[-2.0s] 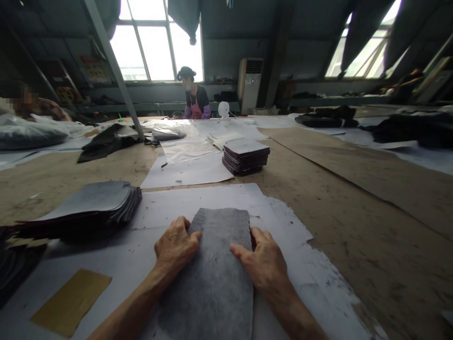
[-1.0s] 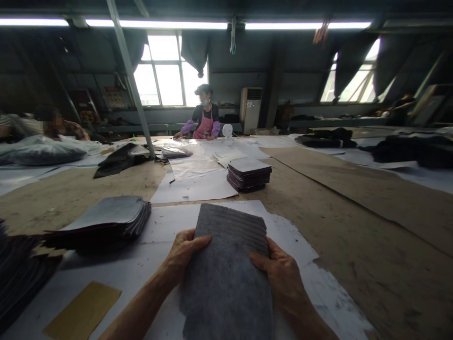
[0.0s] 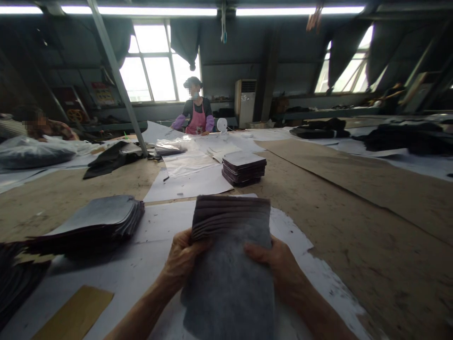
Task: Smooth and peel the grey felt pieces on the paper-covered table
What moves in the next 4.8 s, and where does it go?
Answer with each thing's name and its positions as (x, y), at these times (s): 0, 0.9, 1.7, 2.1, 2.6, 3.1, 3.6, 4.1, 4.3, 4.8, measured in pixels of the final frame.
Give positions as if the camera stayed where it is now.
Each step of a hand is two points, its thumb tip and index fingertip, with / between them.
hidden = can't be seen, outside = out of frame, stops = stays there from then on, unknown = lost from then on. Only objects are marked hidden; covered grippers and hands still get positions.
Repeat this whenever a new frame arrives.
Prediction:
fanned stack of grey felt pieces: (230, 271) (237, 296) (243, 293) (244, 286) (244, 279) (241, 279) (242, 278) (244, 277) (245, 277) (237, 277)
left hand: (213, 241)/(213, 234) (211, 248)/(199, 225) (236, 275)/(230, 240) (236, 275)/(230, 238) (239, 274)/(231, 238) (231, 255)/(222, 228) (231, 256)/(220, 229) (229, 258)/(220, 229) (229, 258)/(221, 230) (213, 240)/(209, 230)
right hand: (244, 246)/(239, 237) (253, 252)/(268, 224) (243, 233)/(243, 226) (243, 229)/(249, 231) (252, 237)/(265, 249) (254, 239)/(264, 251) (254, 240)/(263, 251) (261, 239)/(267, 250) (260, 238)/(267, 251) (259, 241)/(264, 249)

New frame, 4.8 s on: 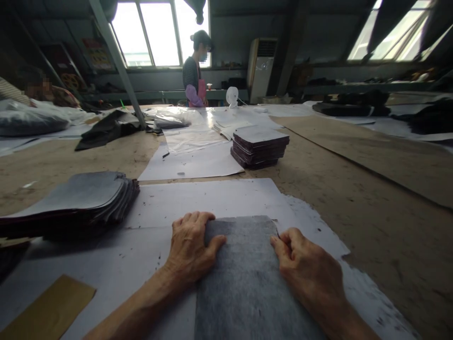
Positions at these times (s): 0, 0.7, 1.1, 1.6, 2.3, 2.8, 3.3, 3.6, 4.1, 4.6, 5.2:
fanned stack of grey felt pieces: (248, 281) (247, 281) (247, 282) (245, 282) (250, 289) (248, 287) (249, 288) (247, 288) (246, 290) stops
left hand: (219, 233)/(215, 221) (206, 229)/(204, 240) (207, 231)/(205, 240) (208, 229)/(206, 220) (214, 235)/(203, 247) (209, 237)/(204, 243) (210, 237)/(207, 242) (209, 237)/(206, 240) (221, 240)/(238, 235) (217, 238)/(237, 236) (216, 240)/(236, 237)
right hand: (277, 239)/(283, 248) (278, 238)/(285, 249) (278, 238)/(284, 249) (279, 235)/(282, 231) (273, 237)/(284, 246) (277, 235)/(282, 247) (277, 236)/(285, 248) (277, 237)/(281, 238) (236, 297)/(239, 245) (236, 297)/(238, 248) (237, 298)/(237, 249)

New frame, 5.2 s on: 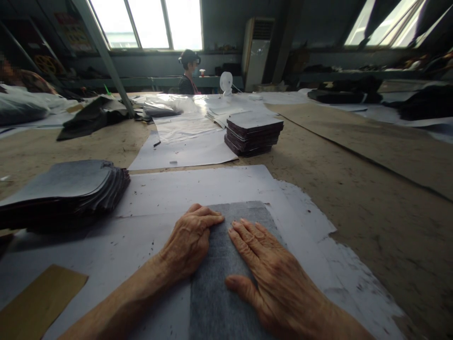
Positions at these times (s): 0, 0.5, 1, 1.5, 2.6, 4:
fanned stack of grey felt pieces: (237, 270) (237, 271) (236, 277) (245, 296) (244, 306) (244, 301)
left hand: (209, 224)/(229, 220) (209, 224)/(230, 220) (220, 234)/(233, 225) (212, 243)/(221, 229) (213, 253)/(202, 246) (207, 258)/(206, 245)
right hand: (229, 276)/(229, 232) (230, 280)/(230, 233) (239, 266)/(236, 227) (267, 246)/(261, 231) (271, 256)/(280, 250) (275, 258)/(278, 244)

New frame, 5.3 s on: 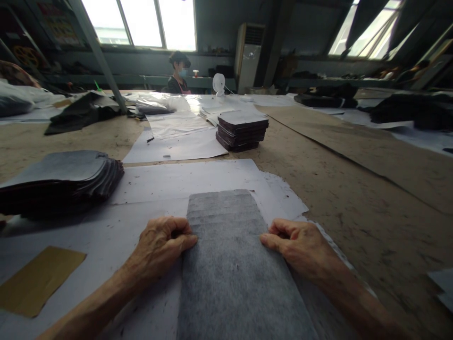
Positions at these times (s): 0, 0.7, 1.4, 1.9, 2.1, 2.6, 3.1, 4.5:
fanned stack of grey felt pieces: (230, 264) (228, 265) (231, 268) (230, 269) (229, 268) (230, 254) (230, 254) (233, 261)
left hand: (193, 234)/(184, 246) (192, 236)/(187, 227) (195, 240)/(186, 250) (194, 243)/(186, 253) (195, 243)/(187, 254) (203, 248)/(207, 212) (222, 278)/(223, 225) (226, 282)/(222, 227)
right hand: (265, 234)/(277, 245) (268, 235)/(268, 227) (264, 239)/(274, 250) (264, 242)/(276, 252) (263, 242)/(275, 251) (256, 229)/(260, 200) (249, 221)/(250, 204) (254, 219)/(257, 223)

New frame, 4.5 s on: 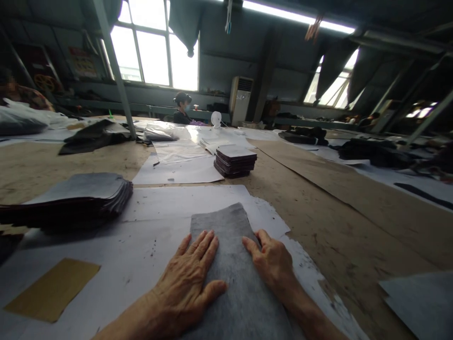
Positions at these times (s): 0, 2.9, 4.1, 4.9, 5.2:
fanned stack of grey felt pieces: (230, 272) outside outside outside outside

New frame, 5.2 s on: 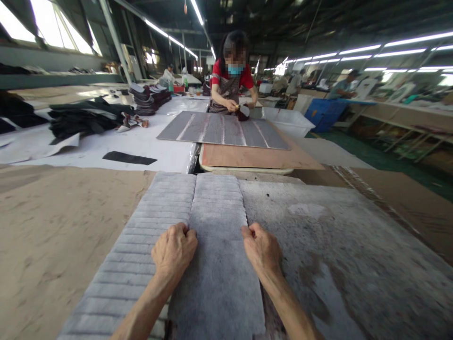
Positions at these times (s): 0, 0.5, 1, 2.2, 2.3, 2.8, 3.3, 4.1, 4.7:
fanned stack of grey felt pieces: (219, 264) (220, 264) (219, 263) (221, 264) (221, 265) (220, 267) (222, 268) (214, 274) (214, 274)
left hand: (190, 230)/(190, 240) (189, 231)/(190, 236) (189, 231)/(190, 236) (192, 231)/(189, 236) (193, 232)/(189, 237) (185, 238)/(179, 220) (222, 274)/(202, 236) (169, 272)/(165, 241) unknown
right hand: (247, 227)/(246, 236) (247, 228)/(246, 236) (247, 228)/(247, 236) (245, 228)/(248, 233) (245, 228)/(247, 232) (244, 228)/(246, 231) (245, 227)/(247, 230) (202, 256)/(201, 234) (193, 303)/(180, 282)

